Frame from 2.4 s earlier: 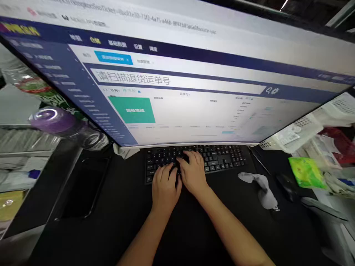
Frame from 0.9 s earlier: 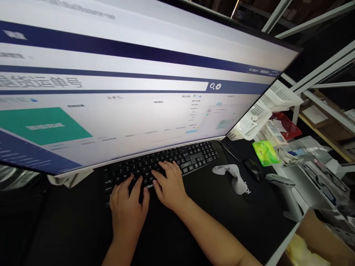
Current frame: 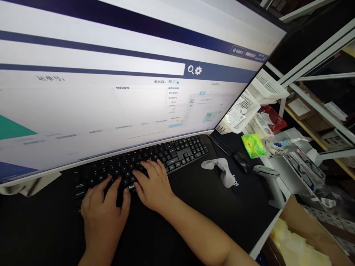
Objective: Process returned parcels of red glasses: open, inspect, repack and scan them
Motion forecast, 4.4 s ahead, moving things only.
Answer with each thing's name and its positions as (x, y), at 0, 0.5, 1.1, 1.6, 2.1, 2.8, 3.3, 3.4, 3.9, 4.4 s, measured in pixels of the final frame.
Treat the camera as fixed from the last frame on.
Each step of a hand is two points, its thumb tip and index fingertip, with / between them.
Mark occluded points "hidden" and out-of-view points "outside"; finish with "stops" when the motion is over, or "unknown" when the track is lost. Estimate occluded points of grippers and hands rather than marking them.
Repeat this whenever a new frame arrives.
left hand: (128, 188)/(124, 177) (129, 188)/(123, 177) (128, 188)/(123, 178) (128, 188)/(122, 178) (125, 191)/(120, 180) (120, 191)/(114, 188) (121, 190)/(102, 179) (127, 188)/(112, 175) (134, 185)/(125, 172) (132, 186)/(123, 175)
right hand: (136, 183)/(134, 171) (135, 183)/(137, 170) (149, 171)/(152, 157) (141, 180)/(140, 166) (134, 181)/(133, 168) (141, 180)/(140, 179) (129, 186)/(129, 177) (131, 185)/(132, 178) (134, 182)/(135, 178) (142, 183)/(136, 172)

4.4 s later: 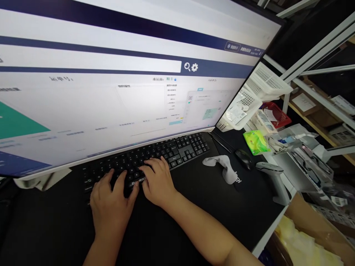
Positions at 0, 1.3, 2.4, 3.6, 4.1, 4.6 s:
left hand: (135, 181)/(126, 171) (129, 183)/(112, 172) (134, 183)/(122, 170) (120, 186)/(117, 184) (123, 187)/(123, 184) (121, 190)/(124, 189)
right hand: (144, 178)/(139, 169) (156, 166)/(155, 158) (164, 156)/(168, 143) (147, 175)/(145, 175) (145, 176)/(145, 175) (149, 177)/(146, 176)

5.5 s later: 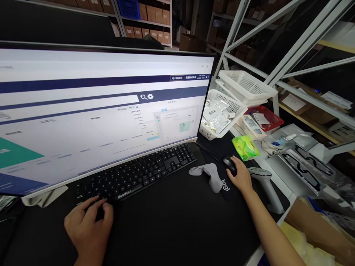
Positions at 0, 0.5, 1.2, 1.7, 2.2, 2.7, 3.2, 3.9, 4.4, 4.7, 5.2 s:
left hand: (105, 201)/(106, 202) (107, 202)/(107, 202) (116, 197)/(112, 190) (116, 197)/(112, 191) (115, 197)/(111, 192) (114, 199)/(111, 192) (113, 198)/(111, 192) (109, 198)/(104, 195) (103, 208)/(81, 200) unknown
right hand: (228, 169)/(230, 158) (229, 168)/(230, 159) (229, 169)/(232, 158) (234, 166)/(235, 157) (188, 167)/(184, 164) (182, 159)/(181, 151) (186, 161)/(186, 153) (226, 168)/(228, 156) (228, 168)/(230, 157) stops

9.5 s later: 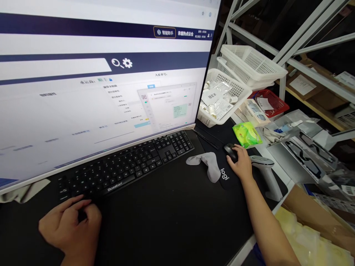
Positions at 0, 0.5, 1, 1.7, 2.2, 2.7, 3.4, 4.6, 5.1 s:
right hand: (228, 156)/(230, 148) (228, 156)/(230, 147) (228, 156)/(228, 149) (228, 156)/(228, 149) (228, 156)/(231, 147) (143, 185)/(139, 169) (105, 186)/(105, 174) (114, 182)/(116, 170) (119, 179)/(119, 169)

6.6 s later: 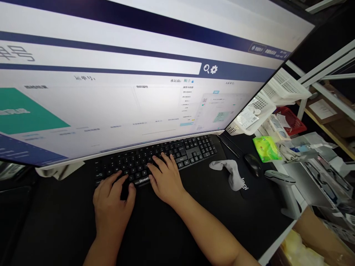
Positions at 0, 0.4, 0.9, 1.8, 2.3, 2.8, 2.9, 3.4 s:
left hand: (132, 182)/(130, 175) (131, 183)/(129, 176) (128, 185)/(129, 177) (128, 184)/(121, 174) (142, 184)/(137, 170) stops
right hand: (150, 176)/(147, 164) (149, 179)/(142, 173) (153, 174)/(150, 167) (153, 174)/(151, 165) (151, 174)/(151, 165) (164, 161)/(166, 149) (170, 156)/(173, 144) (171, 155)/(172, 145)

